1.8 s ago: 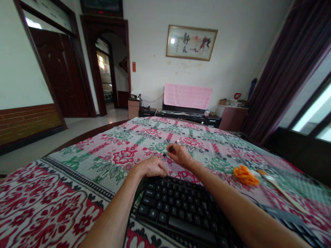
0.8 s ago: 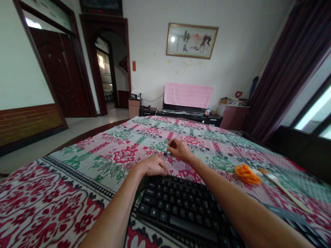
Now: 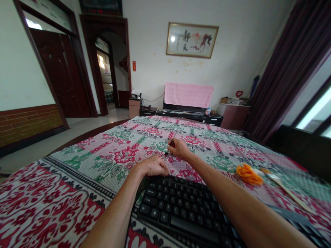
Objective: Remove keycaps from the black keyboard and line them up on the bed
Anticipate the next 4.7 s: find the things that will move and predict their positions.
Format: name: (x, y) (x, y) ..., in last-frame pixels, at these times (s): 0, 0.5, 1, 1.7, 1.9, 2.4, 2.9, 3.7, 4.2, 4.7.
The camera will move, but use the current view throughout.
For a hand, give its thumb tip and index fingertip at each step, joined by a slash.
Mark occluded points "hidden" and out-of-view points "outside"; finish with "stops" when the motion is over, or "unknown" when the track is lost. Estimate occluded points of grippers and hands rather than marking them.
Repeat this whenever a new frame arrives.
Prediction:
black-handled wire keycap puller: (171, 143) (172, 142) (180, 154) (175, 145) (174, 144) (163, 142) (161, 143) (163, 144) (161, 144) (164, 145)
left hand: (165, 175)/(169, 176) (165, 175)/(169, 176) (180, 164)/(180, 163) (179, 150)/(179, 151) (179, 149)/(177, 148) (167, 147)/(167, 143) (165, 148)/(164, 144) (167, 148)/(166, 145) (164, 148)/(164, 145) (167, 149)/(167, 146)
right hand: (169, 148)/(168, 145) (172, 148)/(170, 145) (180, 163)/(175, 145) (181, 157)/(175, 149) (179, 153)/(173, 144) (203, 176)/(200, 178) (208, 178)/(202, 182) stops

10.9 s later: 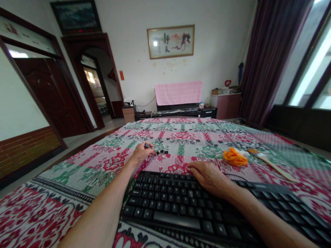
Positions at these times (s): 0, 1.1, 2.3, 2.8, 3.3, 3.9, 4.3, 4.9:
black-handled wire keycap puller: (148, 147) (151, 147) (141, 146) stops
black keycap: (162, 151) (162, 151) (157, 154) (156, 156) (158, 156) (158, 151) stops
left hand: (153, 151)/(153, 147) (155, 150)/(154, 147) (148, 146)/(147, 146) stops
right hand: (191, 168)/(189, 174) (192, 168)/(189, 174) (159, 156)/(158, 155) (157, 152)/(158, 156) (162, 154)/(159, 154) (159, 152)/(158, 151) stops

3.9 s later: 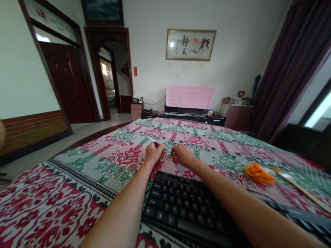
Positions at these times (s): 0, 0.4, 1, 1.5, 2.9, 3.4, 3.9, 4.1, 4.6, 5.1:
right hand: (174, 154)/(172, 153) (174, 153)/(170, 152) (172, 154)/(171, 152) (178, 152)/(177, 151) (178, 150)/(177, 152) (176, 151)/(173, 153) (179, 153)/(176, 153) (179, 154)/(176, 154) (186, 153)/(184, 157) (183, 153)/(182, 158)

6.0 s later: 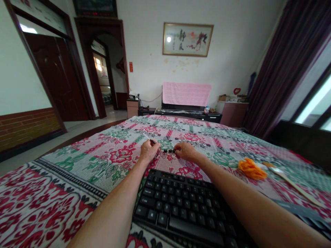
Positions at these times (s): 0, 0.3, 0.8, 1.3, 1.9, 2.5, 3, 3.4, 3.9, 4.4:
black-handled wire keycap puller: (152, 143) (152, 143) (152, 142) (153, 142) (153, 143) (152, 143) (152, 143) (152, 142) (150, 140) (174, 150)
left hand: (158, 144)/(157, 143) (159, 144)/(157, 143) (159, 144)/(157, 143) (158, 144)/(157, 144) (159, 144)/(157, 143) (159, 144)/(157, 143) (159, 144)/(157, 143) (158, 144)/(157, 143) (158, 141)/(156, 141) (180, 161)/(179, 156)
right hand: (178, 152)/(174, 152) (174, 152)/(172, 149) (176, 149)/(173, 150) (177, 150)/(173, 150) (177, 152)/(174, 149) (177, 151)/(173, 150) (172, 151)/(169, 150) (171, 151)/(171, 151) (186, 160)/(181, 163) (186, 171)/(184, 178)

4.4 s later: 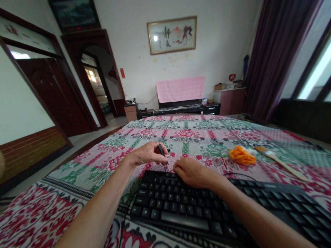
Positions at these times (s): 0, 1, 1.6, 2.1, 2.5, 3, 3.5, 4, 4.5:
black-handled wire keycap puller: (162, 151) (162, 161) (165, 162) (164, 160) (166, 161) (161, 158) (160, 155) (153, 151) (149, 154)
black keycap: hidden hidden hidden hidden (167, 176) (167, 173) (167, 168) (169, 169) (173, 151)
left hand: (167, 160)/(168, 155) (168, 171)/(167, 165) (170, 172)/(170, 169) (170, 169)/(170, 166) (170, 170)/(171, 167) (168, 165)/(165, 161) (168, 161)/(164, 158) (163, 157)/(159, 154) (158, 157)/(154, 155)
right hand: (176, 168)/(176, 175) (180, 166)/(181, 171) (179, 166)/(181, 171) (179, 166)/(181, 171) (180, 166)/(181, 171) (180, 166)/(181, 171) (172, 169)/(167, 170) (175, 170)/(174, 173) (176, 151)/(175, 153)

